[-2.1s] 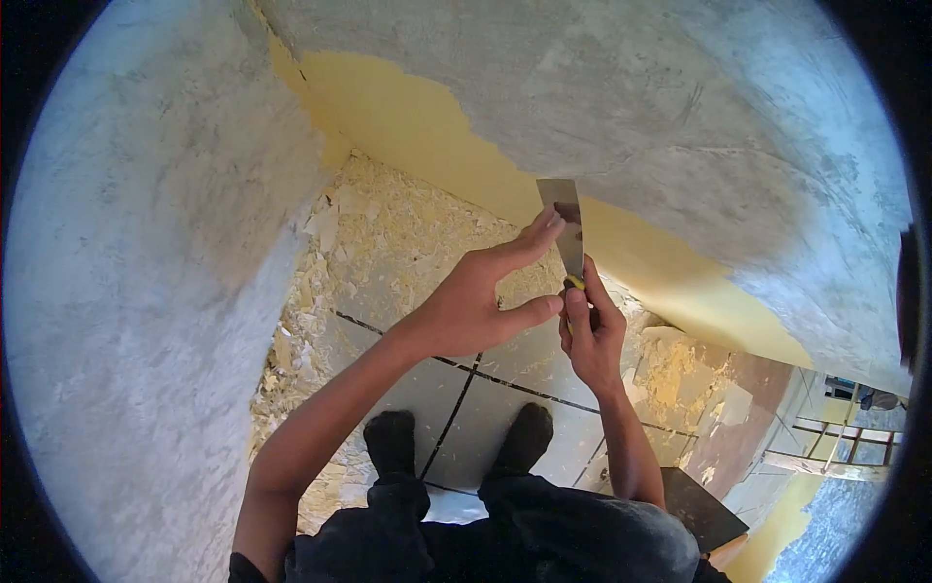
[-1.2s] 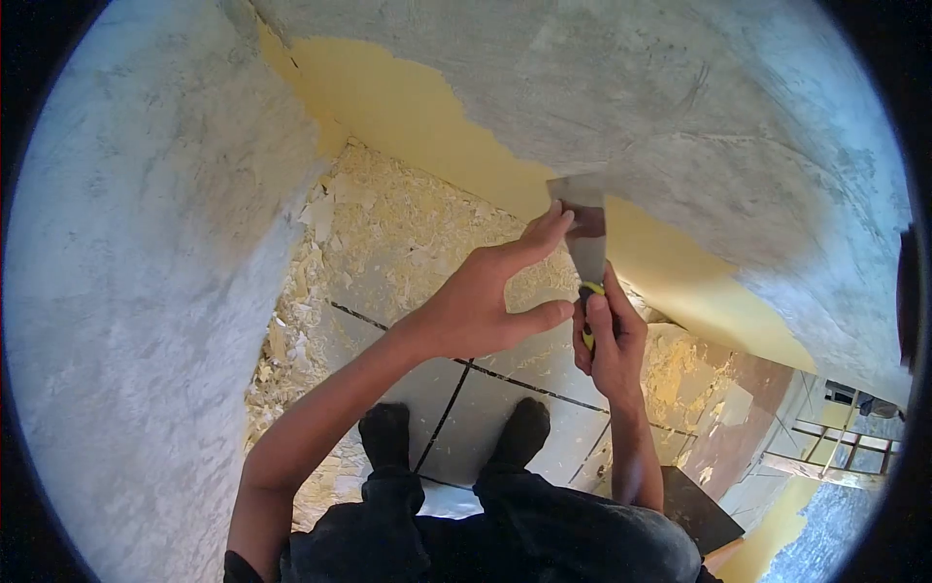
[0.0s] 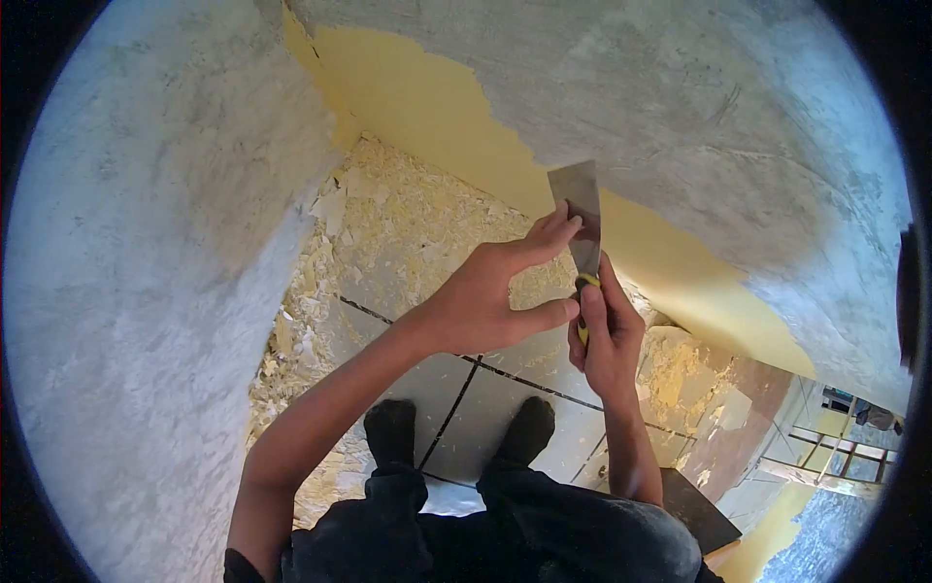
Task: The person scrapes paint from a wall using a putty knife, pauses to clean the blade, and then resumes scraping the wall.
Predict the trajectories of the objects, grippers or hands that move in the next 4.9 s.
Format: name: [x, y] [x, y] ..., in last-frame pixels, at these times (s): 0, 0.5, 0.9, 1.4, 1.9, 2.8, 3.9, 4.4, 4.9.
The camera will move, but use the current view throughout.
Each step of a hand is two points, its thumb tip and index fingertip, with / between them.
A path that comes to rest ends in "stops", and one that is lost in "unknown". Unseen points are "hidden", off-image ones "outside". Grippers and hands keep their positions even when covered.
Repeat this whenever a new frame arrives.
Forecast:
putty knife with black and yellow handle: [585, 248] [571, 232] [565, 228] [566, 234] [544, 209] [527, 208] [552, 214] [512, 189] [543, 210]
left hand: [567, 308]/[574, 221] [556, 302]/[566, 223] [550, 295]/[563, 225] [546, 294]/[562, 229] [544, 285]/[558, 233] [513, 254]/[516, 183] [535, 276]/[535, 194] [512, 249]/[500, 177] [521, 259]/[510, 183]
right hand: [585, 277]/[588, 240] [571, 275]/[572, 238] [563, 265]/[566, 230] [563, 272]/[566, 233] [552, 255]/[556, 217] [537, 258]/[543, 220] [546, 257]/[550, 222] [519, 241]/[526, 197] [541, 252]/[547, 214]

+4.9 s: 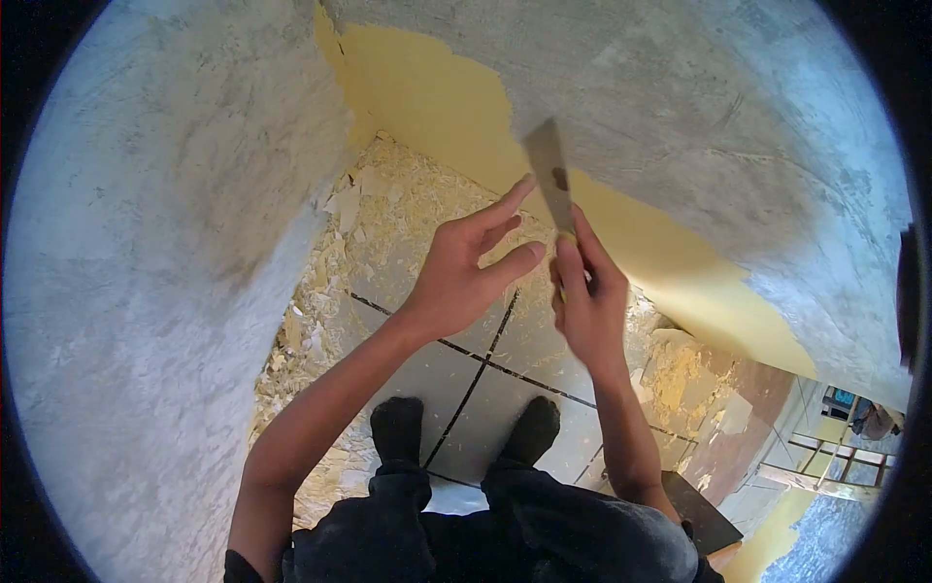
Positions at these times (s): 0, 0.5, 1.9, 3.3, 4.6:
putty knife with black and yellow handle: [559, 208] [552, 211] [522, 182] [504, 169] [524, 237]
left hand: [541, 252]/[530, 182] [541, 255]/[533, 186] [520, 240]/[511, 177] [524, 244]/[513, 182] [504, 195]/[494, 162]
right hand: [557, 248]/[562, 213] [550, 250]/[553, 214] [540, 233]/[543, 199] [519, 203]/[521, 163] [536, 277]/[529, 242]

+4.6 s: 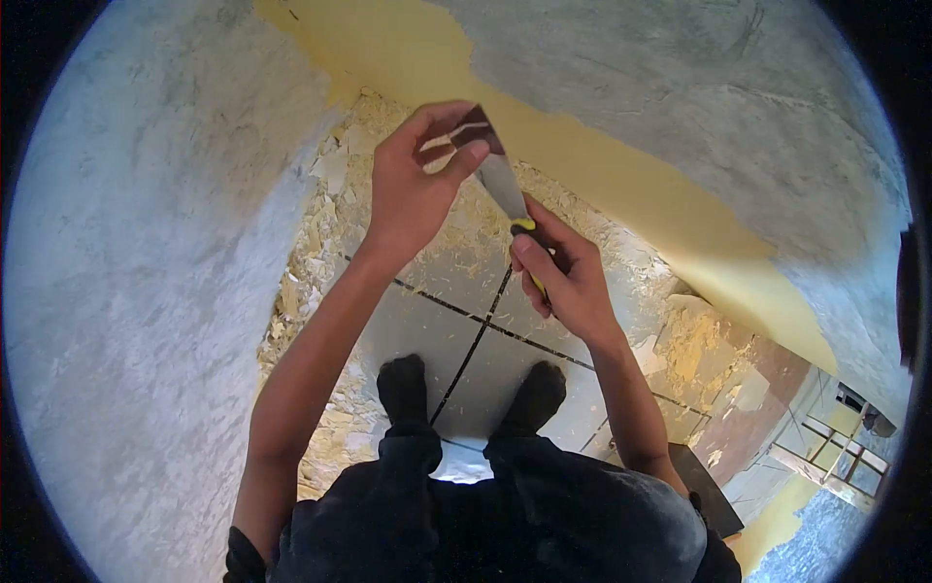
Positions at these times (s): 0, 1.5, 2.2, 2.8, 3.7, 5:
putty knife with black and yellow handle: [505, 194] [518, 135] [566, 151] [556, 149] [506, 105] [545, 133]
left hand: [480, 146]/[468, 110] [505, 174]/[496, 93] [521, 177]/[529, 108] [478, 156]/[483, 96] [500, 162]/[499, 90] [474, 157]/[469, 89]
right hand: [518, 240]/[515, 198] [544, 182]/[538, 141] [562, 192]/[562, 153] [557, 182]/[561, 137] [533, 156]/[533, 113] [533, 178]/[545, 119]

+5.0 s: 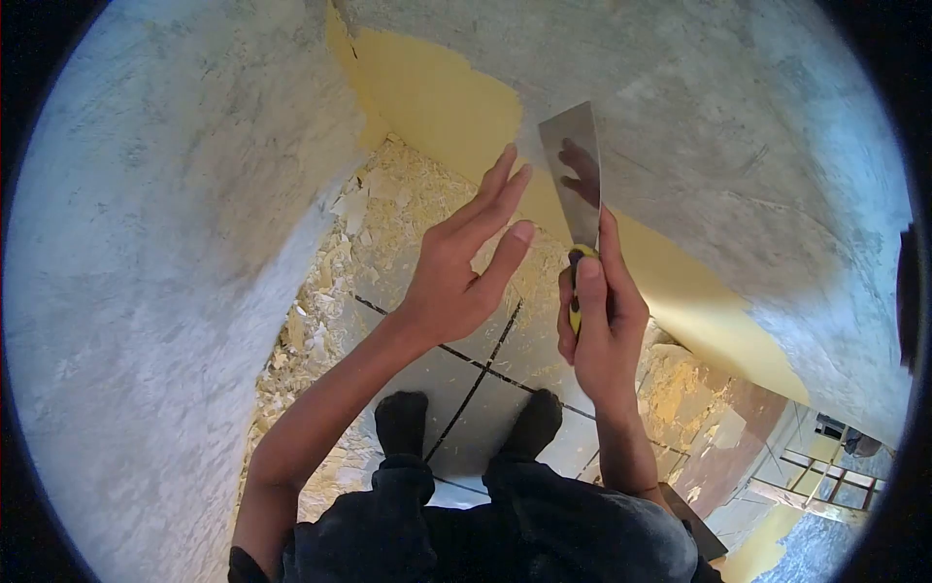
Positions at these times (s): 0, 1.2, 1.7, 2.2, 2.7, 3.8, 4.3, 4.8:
putty knife with black and yellow handle: [582, 214] [551, 193] [585, 223] [474, 221] [547, 228] [557, 194] [545, 182] [559, 184]
left hand: [526, 230]/[526, 169] [549, 235]/[547, 172] [544, 233]/[543, 177] [467, 177]/[488, 161] [484, 188]/[487, 155] [538, 249]/[540, 175] [539, 249]/[541, 175] [551, 256]/[552, 182]
right hand: [572, 252]/[580, 200] [568, 245]/[573, 201] [574, 262]/[581, 215] [512, 275]/[476, 231] [545, 268]/[548, 223] [563, 237]/[563, 192] [555, 232]/[559, 185] [576, 230]/[575, 188]

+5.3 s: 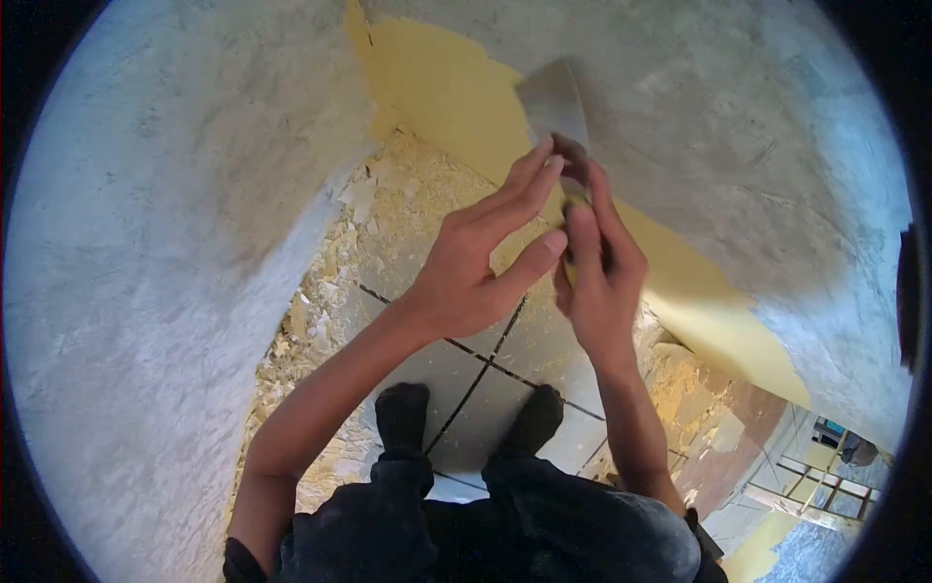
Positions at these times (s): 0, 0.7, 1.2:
putty knife with black and yellow handle: [572, 166] [580, 190] [542, 158]
right hand: [572, 218]/[575, 170] [578, 231]/[583, 185] [555, 207]/[560, 159]

